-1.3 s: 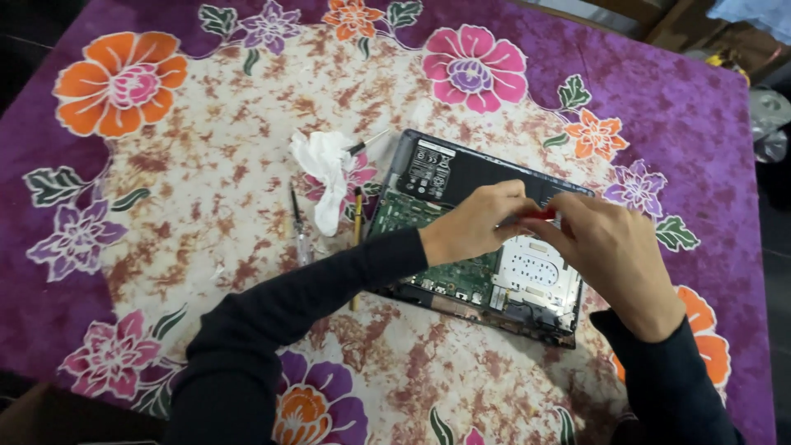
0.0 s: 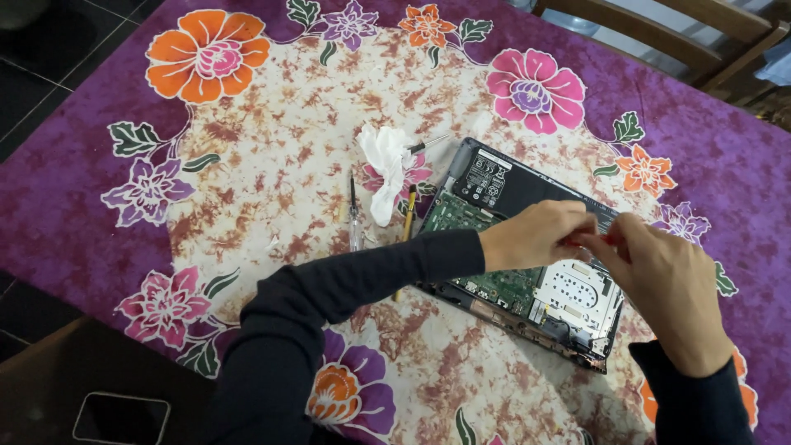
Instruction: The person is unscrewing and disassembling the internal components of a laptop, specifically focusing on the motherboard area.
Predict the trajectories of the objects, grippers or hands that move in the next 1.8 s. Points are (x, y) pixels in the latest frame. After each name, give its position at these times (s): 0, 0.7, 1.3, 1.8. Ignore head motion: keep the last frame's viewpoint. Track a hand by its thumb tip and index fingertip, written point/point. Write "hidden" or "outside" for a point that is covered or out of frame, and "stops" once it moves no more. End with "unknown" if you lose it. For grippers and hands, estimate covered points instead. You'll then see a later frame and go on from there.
red-handled screwdriver: (609, 241) (609, 225) (421, 168) (404, 192)
thin yellow brush: (405, 235) (405, 235) (405, 243) (411, 286)
left hand: (590, 265)/(585, 243) (589, 238)/(628, 209) (433, 194)/(422, 182) (409, 211)/(407, 185)
right hand: (585, 243)/(626, 253) (594, 237)/(623, 234) (403, 304)/(394, 296) (412, 347)/(413, 350)

